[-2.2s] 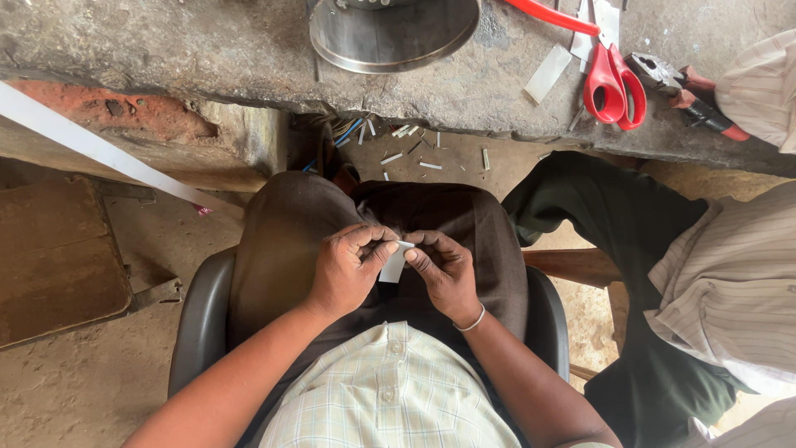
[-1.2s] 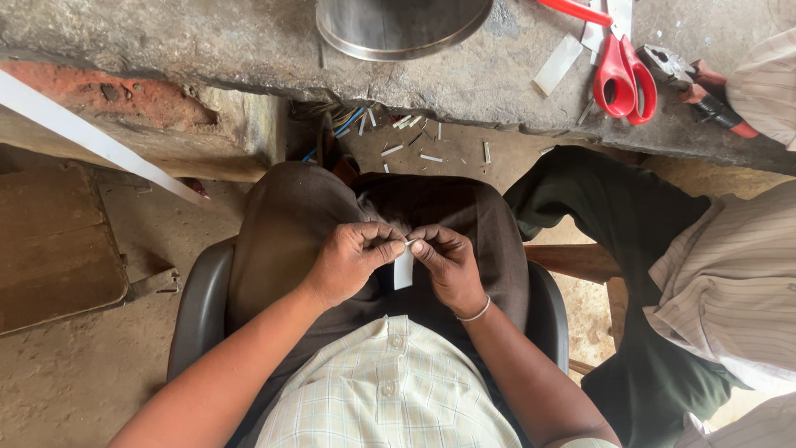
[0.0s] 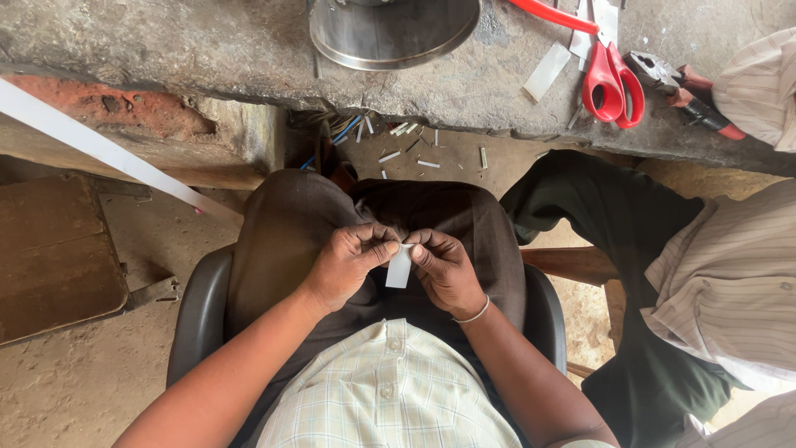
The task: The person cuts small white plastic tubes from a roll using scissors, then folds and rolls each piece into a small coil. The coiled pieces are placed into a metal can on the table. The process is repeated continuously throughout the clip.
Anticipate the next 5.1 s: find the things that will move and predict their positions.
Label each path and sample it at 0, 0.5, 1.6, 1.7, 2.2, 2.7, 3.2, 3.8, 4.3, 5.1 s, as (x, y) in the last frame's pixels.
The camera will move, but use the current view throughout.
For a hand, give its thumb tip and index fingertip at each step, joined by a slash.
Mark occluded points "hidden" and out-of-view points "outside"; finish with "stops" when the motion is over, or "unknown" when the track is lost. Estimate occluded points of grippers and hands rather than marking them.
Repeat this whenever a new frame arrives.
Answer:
left hand: (398, 244)/(403, 246) (405, 255)/(408, 256) (406, 258)/(405, 263) (405, 257)/(405, 262) (401, 256)/(402, 253) (389, 251)/(388, 239) (392, 251)/(385, 241) (382, 252)/(378, 238) (390, 251)/(391, 241) (399, 243)/(396, 234)
right hand: (416, 247)/(409, 245) (419, 245)/(412, 242) (415, 252)/(410, 257) (415, 251)/(410, 255) (413, 252)/(411, 257) (412, 243)/(409, 248) (394, 255)/(398, 249) (408, 249)/(412, 250) (403, 246)/(403, 248) (397, 253)/(398, 249)

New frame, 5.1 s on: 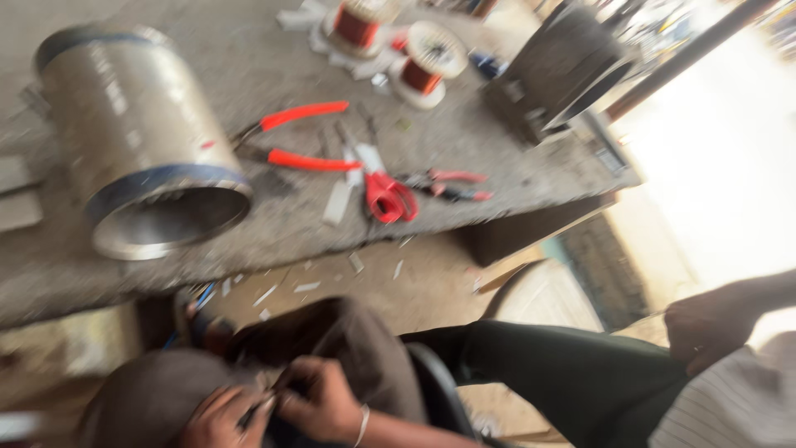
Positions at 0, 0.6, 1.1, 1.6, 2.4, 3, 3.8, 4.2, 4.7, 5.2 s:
white plastic strip: hidden hidden (270, 404) (270, 396) (271, 383) (266, 384) (274, 366) (284, 370) (272, 372) hidden
left hand: (277, 387)/(271, 379) (272, 395)/(273, 385) (269, 392)/(264, 380) (265, 400)/(255, 388) (258, 381)/(251, 370) (262, 390)/(255, 379) (259, 373)/(253, 361) (265, 367)/(267, 357) (268, 365)/(267, 353) (216, 377)/(218, 367)
right hand: (279, 398)/(279, 394) (288, 379)/(287, 368) (276, 384)/(277, 382) (284, 400)/(281, 393) (291, 381)/(286, 371) (290, 377)/(293, 375) (279, 377)/(287, 332) (275, 378)/(269, 353) (293, 345)/(276, 355) (237, 410)/(210, 393)

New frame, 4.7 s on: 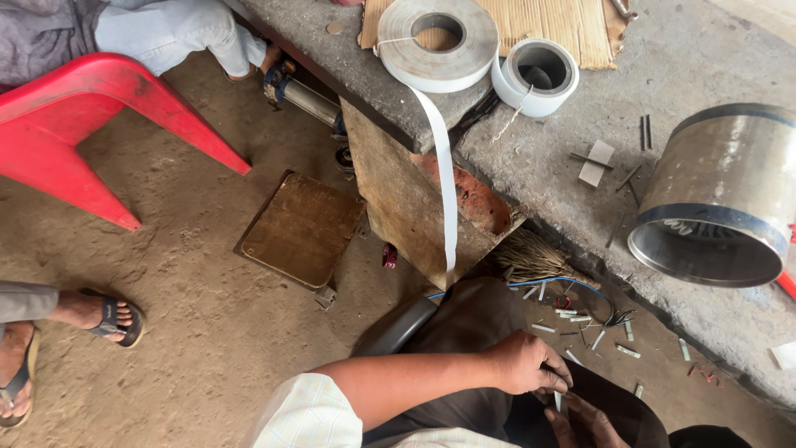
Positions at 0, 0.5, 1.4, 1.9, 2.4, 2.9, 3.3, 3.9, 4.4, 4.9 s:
left hand: (563, 390)/(567, 382) (570, 362)/(573, 358) (577, 348)/(576, 343) (578, 362)/(581, 353) (579, 368)/(582, 358) (576, 371)/(580, 361) (575, 373)/(579, 361) (574, 381)/(578, 370) (572, 386)/(578, 371) (570, 390)/(578, 375)
right hand: (592, 402)/(569, 391) (566, 395)/(569, 367) (693, 268)/(710, 252) (694, 275)/(712, 261) (688, 277)/(704, 261) (693, 271)/(714, 262) (687, 252)/(718, 249) (699, 263)/(708, 279) (712, 272)/(730, 269) (726, 272)/(722, 263)

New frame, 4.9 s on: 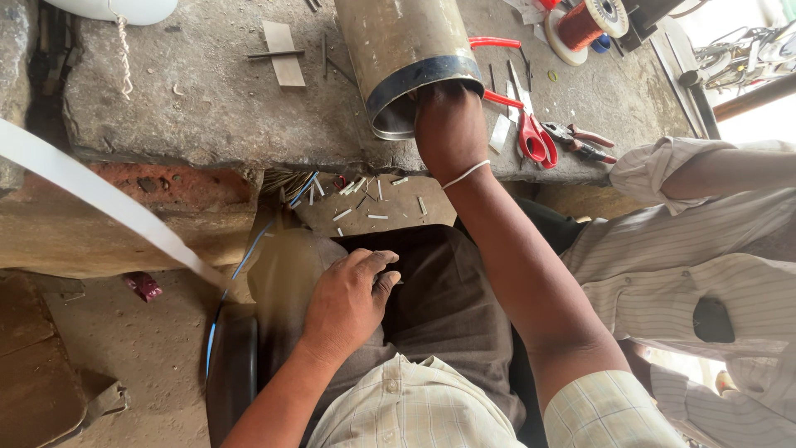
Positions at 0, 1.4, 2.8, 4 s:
left hand: (397, 275)/(393, 259) (391, 283)/(387, 266) (378, 295)/(374, 276) (375, 281)/(375, 267)
right hand: (424, 97)/(417, 90) (396, 113)/(391, 100) (523, 168)/(503, 142) (525, 110)/(523, 102)

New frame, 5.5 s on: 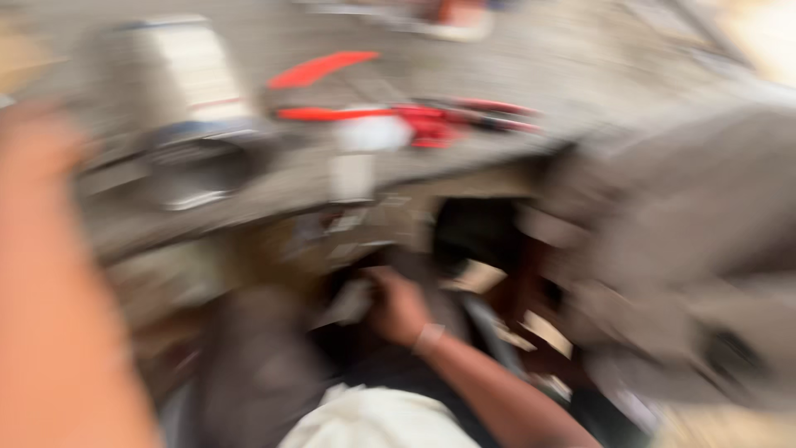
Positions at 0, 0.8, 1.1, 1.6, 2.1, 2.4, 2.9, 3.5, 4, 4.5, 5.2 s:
white plastic strip: (351, 301) (346, 303) (350, 293) (332, 307) (328, 304) (330, 300) (316, 315) (316, 317) (311, 315) stops
white plastic strip: hidden (72, 117) outside (327, 303) (327, 303) (328, 300) (315, 317) (318, 318) (314, 316) stops
left hand: (89, 124)/(70, 100) (63, 106)/(48, 99) outside (314, 306)/(313, 299) (319, 307)/(326, 303) (318, 313)/(325, 308) (304, 315)/(301, 290) (304, 315)/(302, 292) (301, 313)/(298, 291) stops
right hand: (375, 297)/(359, 268) (355, 292)/(352, 276) (356, 284)/(352, 277) (341, 297)/(343, 269) (338, 292)/(338, 267) (324, 318)/(325, 305) (324, 321)/(317, 315) (330, 310)/(319, 317) (326, 324)/(320, 318) stops

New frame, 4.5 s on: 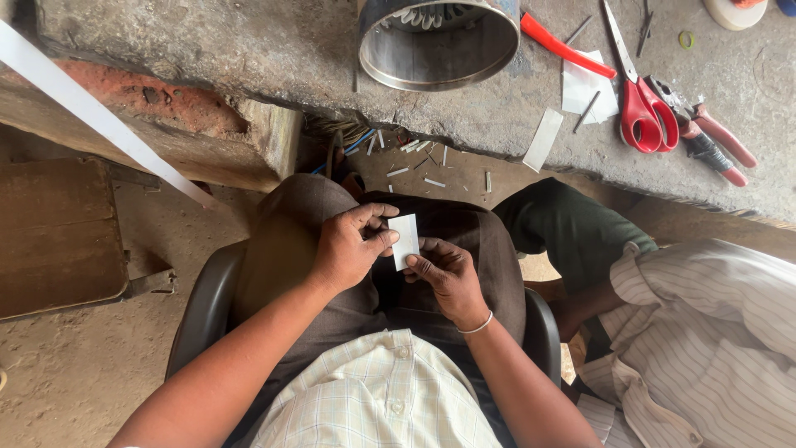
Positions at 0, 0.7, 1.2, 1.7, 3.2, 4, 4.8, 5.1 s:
white plastic strip: (404, 241) (404, 242) (408, 235) (412, 243) (407, 220) (409, 222) (420, 241) (420, 239)
white plastic strip: (403, 241) (403, 242) (406, 235) (411, 243) (405, 220) (408, 222) (419, 241) (418, 239)
red-handled scissors: (641, 98) (641, 98) (641, 98) (642, 100) (429, 295) stops
left hand: (395, 236)/(397, 214) (396, 233)/(399, 216) (405, 247)/(406, 240) (411, 255)/(410, 248) (405, 235)/(401, 214) (405, 234)/(401, 212) (417, 253)/(420, 231) (417, 250)/(423, 231)
right hand: (412, 260)/(406, 250) (412, 258)/(406, 249) (415, 254)/(411, 239) (663, 123)/(671, 112) (420, 327)/(418, 302) (419, 327)/(417, 307) (427, 322)/(417, 304) (421, 318)/(417, 310)

